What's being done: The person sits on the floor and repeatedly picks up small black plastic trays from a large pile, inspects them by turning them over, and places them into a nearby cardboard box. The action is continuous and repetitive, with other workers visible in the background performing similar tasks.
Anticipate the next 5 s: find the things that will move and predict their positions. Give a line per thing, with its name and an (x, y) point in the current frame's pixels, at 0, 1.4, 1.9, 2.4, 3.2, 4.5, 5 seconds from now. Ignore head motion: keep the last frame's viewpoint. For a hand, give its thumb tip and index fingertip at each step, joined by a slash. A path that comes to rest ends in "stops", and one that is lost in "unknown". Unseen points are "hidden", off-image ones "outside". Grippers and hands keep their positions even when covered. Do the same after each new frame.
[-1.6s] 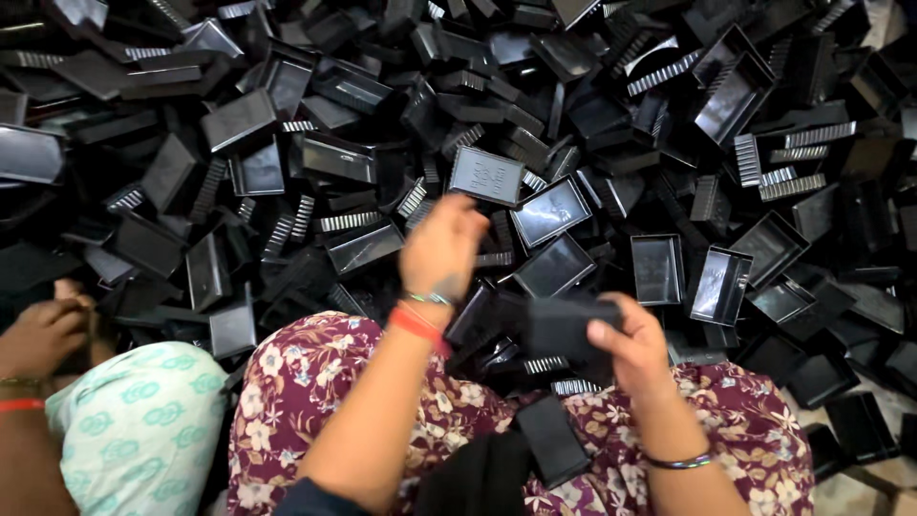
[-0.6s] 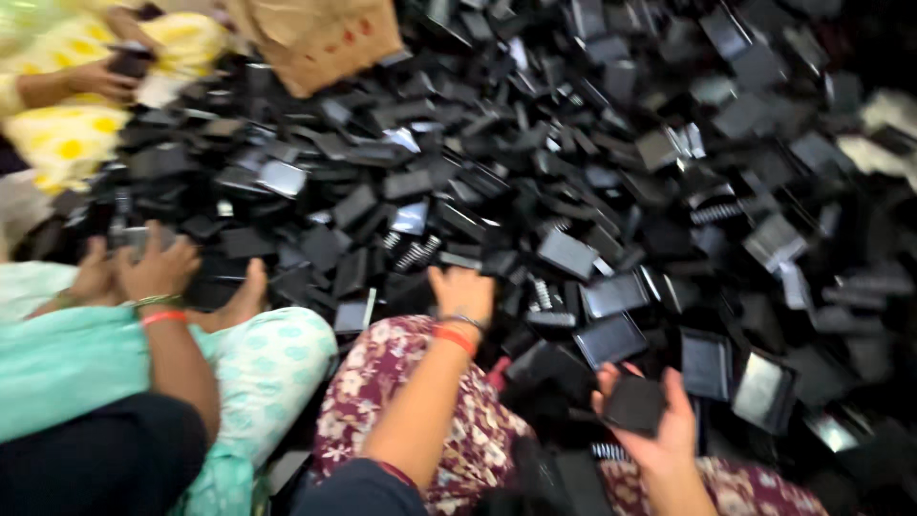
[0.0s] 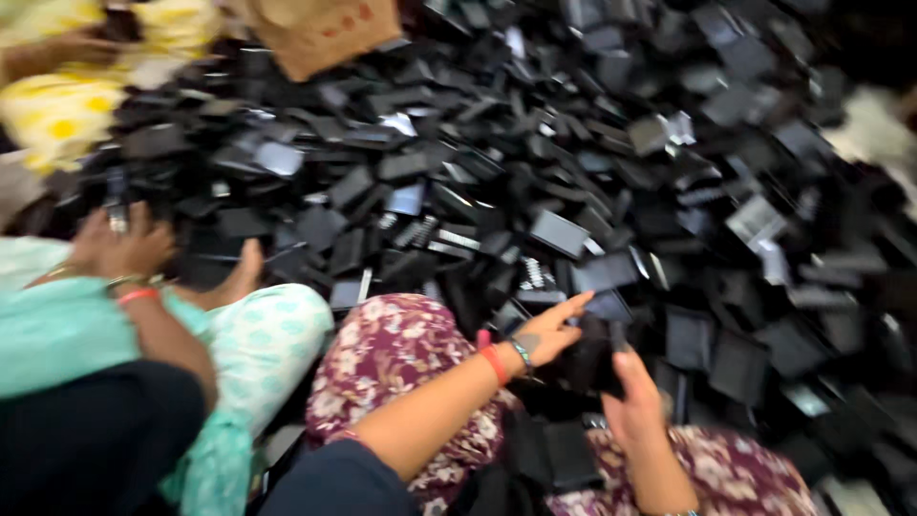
black plastic tray: (610, 354) (596, 330) (613, 355) (604, 364) (599, 349) (577, 422) (577, 422)
black ribbed plastic tray: (585, 351) (590, 341) (608, 361) (598, 370) (586, 357) hidden hidden
black plastic tray with lid: hidden (457, 246) (457, 246) (457, 246) (457, 246) (445, 229) (596, 333)
left hand: (579, 331)/(592, 292) (587, 336)/(575, 322) (609, 368)/(606, 371) (596, 367)/(595, 336) (592, 365)/(588, 328) (459, 234)/(459, 228) (587, 360)/(572, 333)
right hand: (619, 357)/(610, 337) (598, 367)/(617, 339) (630, 364)/(643, 342) (609, 382)/(624, 341) (588, 385)/(609, 333) (574, 398)/(562, 371) (590, 372)/(604, 335)

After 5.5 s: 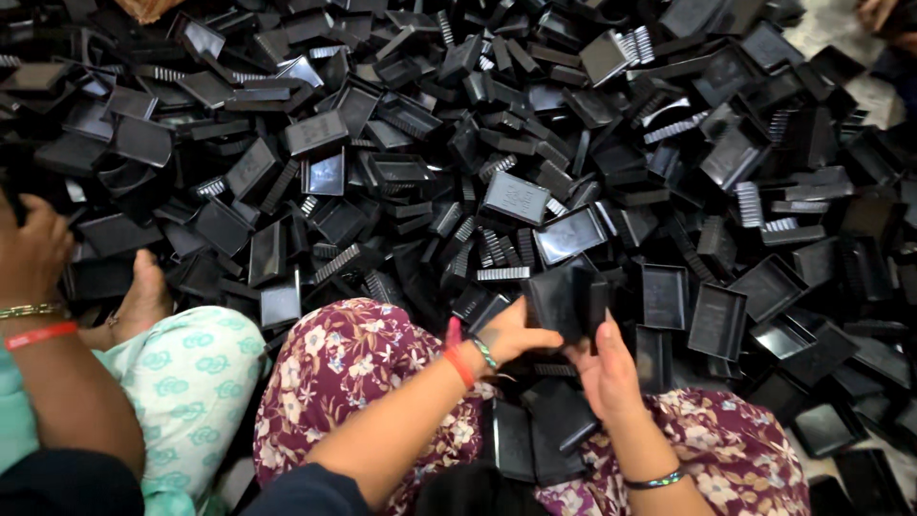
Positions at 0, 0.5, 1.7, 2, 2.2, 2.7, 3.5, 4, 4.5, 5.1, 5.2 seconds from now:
black plastic tray with lid: (566, 302) (603, 310) (523, 374) (559, 336) (553, 326) (555, 324) (543, 479) stops
black ribbed plastic tray: hidden hidden hidden hidden hidden hidden hidden (395, 197) (547, 328) (605, 325) (603, 322)
left hand: (558, 334)/(558, 291) (556, 311)/(560, 314) (541, 374)/(556, 343) (528, 365)/(538, 307) (542, 346)/(534, 298) (540, 353)/(539, 295) (409, 219)/(403, 199) (425, 212)/(408, 213) (542, 309)/(540, 310) (530, 296)/(541, 302) (522, 294)/(527, 288)
right hand: (610, 327)/(591, 299) (652, 333)/(607, 301) (561, 372)/(553, 338) (556, 357)/(562, 328) (563, 343)/(562, 319) (563, 344)/(559, 321) (553, 405)/(525, 368) (558, 343)/(550, 317) (530, 372)/(581, 303) (606, 338)/(612, 300) (593, 343)/(609, 305)

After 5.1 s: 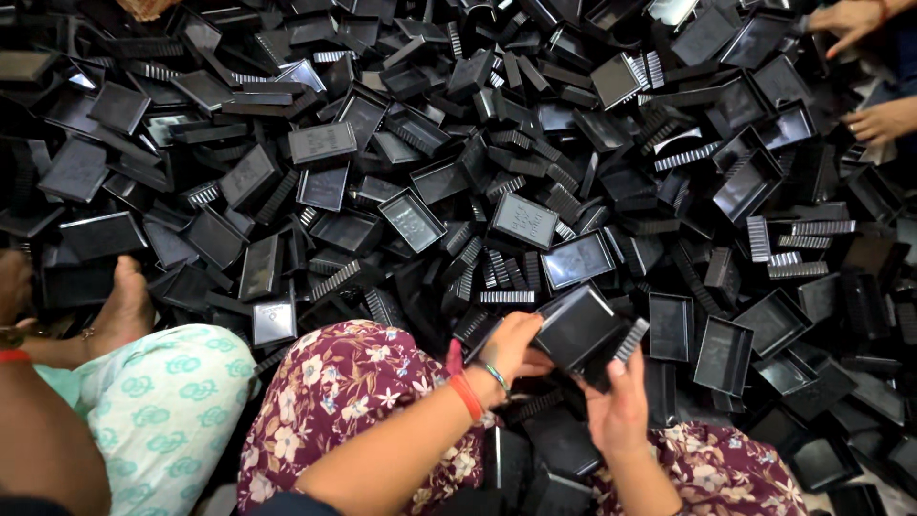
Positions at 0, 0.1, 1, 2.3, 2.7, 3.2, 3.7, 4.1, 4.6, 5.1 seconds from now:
black ribbed plastic tray: (613, 350) (609, 346) (566, 336) (563, 431) (603, 370) (598, 369) (582, 350) (589, 355) (571, 367) (497, 474)
black plastic tray lid: hidden hidden hidden hidden (455, 265) (549, 325) (556, 332) (561, 363) (559, 357) hidden
left hand: (536, 316)/(547, 323) (528, 314)/(533, 307) (560, 351)/(536, 309) (550, 373)/(563, 362) (482, 282)/(453, 250) (515, 325)/(526, 314) (557, 363)/(544, 298) (561, 360)/(544, 305) (562, 339)/(540, 329) (463, 302)/(460, 298)
right hand: (614, 364)/(620, 324) (600, 368)/(617, 329) (553, 391)/(581, 336) (560, 386)/(538, 361) (636, 340)/(584, 335) (599, 355)/(576, 328) (575, 365)/(572, 329) (585, 358)/(583, 324) (608, 363)/(579, 349) (656, 338)/(627, 332)

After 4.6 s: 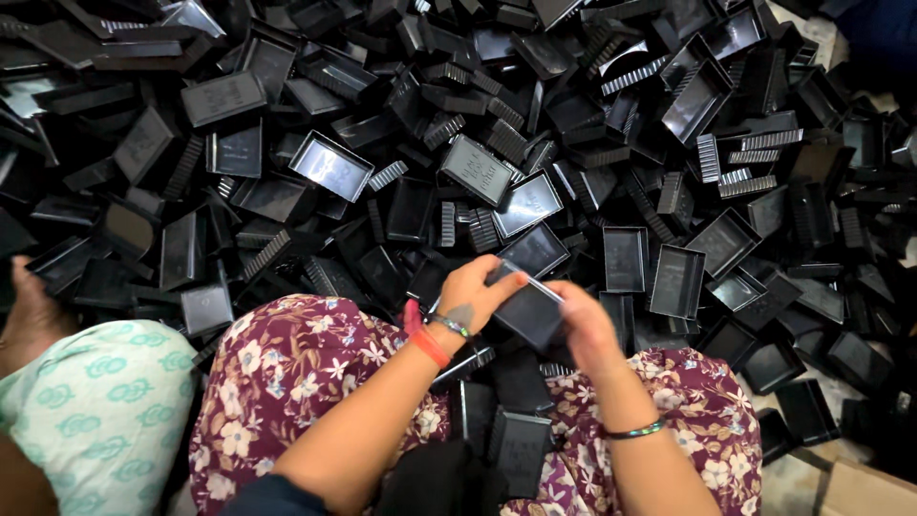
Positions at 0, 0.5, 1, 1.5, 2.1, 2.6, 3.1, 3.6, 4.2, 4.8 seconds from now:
black ribbed plastic tray: (527, 307) (463, 419) (463, 419) (463, 419) (463, 419) (463, 419) (463, 419) (463, 419) (463, 419) hidden
black plastic tray: hidden (415, 246) (431, 221) (459, 246) (485, 281) (499, 301) (501, 296) (501, 293) hidden hidden
black plastic tray lid: hidden hidden (547, 295) (615, 259) (558, 317) (522, 292) (519, 290) (516, 288) (501, 349) (465, 414)
black embossed plastic tray: hidden hidden hidden hidden (625, 259) (625, 259) (625, 259) (625, 259) (625, 259) (623, 281)
left hand: (522, 280)/(501, 273) (424, 256)/(420, 252) (395, 214)/(424, 211) (426, 257)/(458, 206) (489, 271)/(494, 232) (497, 284)/(505, 254) (506, 304)/(507, 249) (507, 303)/(503, 253) (509, 305)/(508, 292) (492, 281)/(483, 256)
right hand: (568, 298)/(540, 287) (615, 267)/(587, 264) (524, 318)/(534, 302) (626, 271)/(659, 249) (574, 301)/(578, 269) (513, 316)/(526, 271) (528, 306)/(526, 278) (528, 307)/(523, 275) (611, 283)/(599, 283) (634, 280)/(647, 256)

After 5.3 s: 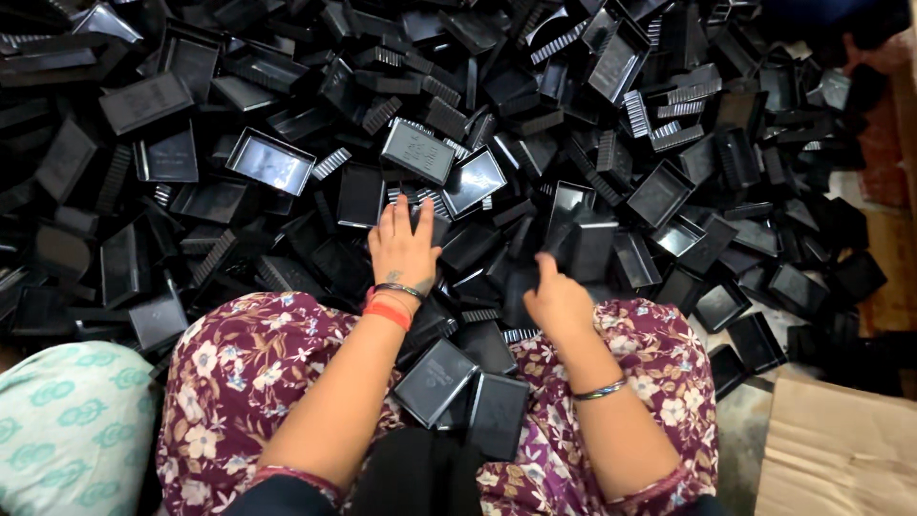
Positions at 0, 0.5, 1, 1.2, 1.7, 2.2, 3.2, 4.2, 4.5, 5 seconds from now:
black ribbed plastic tray: (426, 222) (415, 215) (434, 236) (429, 235) (468, 268) (469, 272) (476, 258) hidden hidden hidden
black plastic tray lid: hidden (492, 289) (503, 286) (502, 289) (502, 256) (498, 264) (479, 262) (428, 432) stops
black plastic tray: hidden hidden hidden hidden hidden hidden hidden (530, 254) (561, 257) (486, 269)
left hand: (440, 250)/(428, 196) (432, 236)/(396, 185) (411, 221)/(413, 207) (410, 222)/(410, 209) (459, 265)/(457, 226) (472, 283)/(472, 228) (459, 256)/(457, 245) (436, 223)/(438, 221) (458, 246)/(454, 234) (489, 287)/(463, 225)
right hand: (530, 286)/(544, 258) (490, 316)/(482, 263) (507, 331)/(498, 299) (509, 325)/(501, 292) (515, 278)/(523, 244) (504, 291)/(500, 258) (491, 284)/(503, 250) (524, 299)/(535, 280) (556, 258)/(561, 249) (501, 293)/(507, 256)

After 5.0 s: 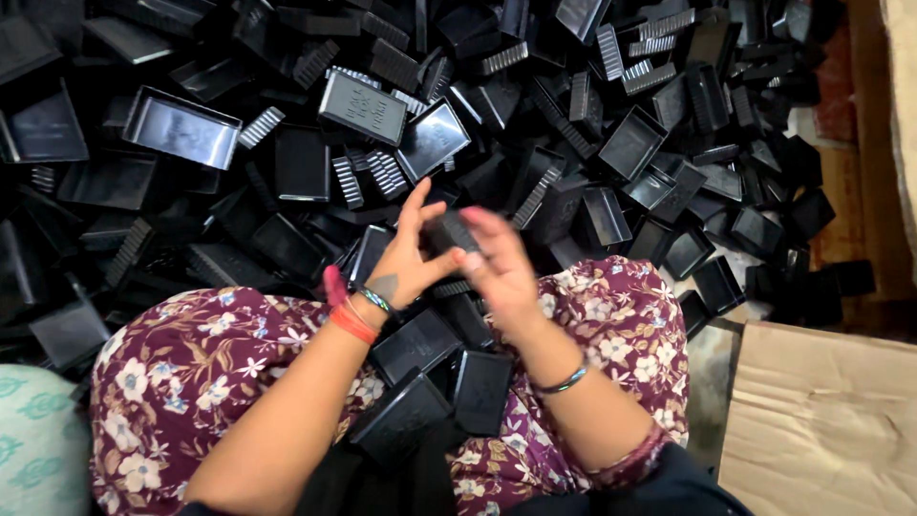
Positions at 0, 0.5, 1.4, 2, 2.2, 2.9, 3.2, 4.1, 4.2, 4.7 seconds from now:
black plastic tray: (451, 234) (409, 195) (425, 195) (425, 195) (425, 195) hidden hidden hidden hidden hidden
black plastic tray lid: hidden hidden (571, 233) (589, 212) (593, 208) (485, 252) (463, 236) (415, 438) stops
black ribbed plastic tray: hidden hidden (345, 160) (345, 160) (343, 162) (444, 249) (424, 238) hidden hidden hidden
left hand: (456, 252)/(422, 186) (379, 188)/(371, 173) (385, 184)/(391, 151) (398, 214)/(374, 146) (376, 185)/(348, 129) (451, 265)/(438, 193) (438, 259)/(421, 199) (403, 210)/(406, 195) (389, 193)/(393, 186) (381, 181)/(381, 176)
right hand: (470, 258)/(473, 218) (500, 276)/(506, 275) (608, 196)/(621, 185) (547, 211)/(613, 182) (558, 204)/(610, 174) (478, 244)/(465, 216) (456, 254)/(445, 221) (623, 234)/(646, 241) (620, 234)/(647, 241) (616, 238)/(633, 246)

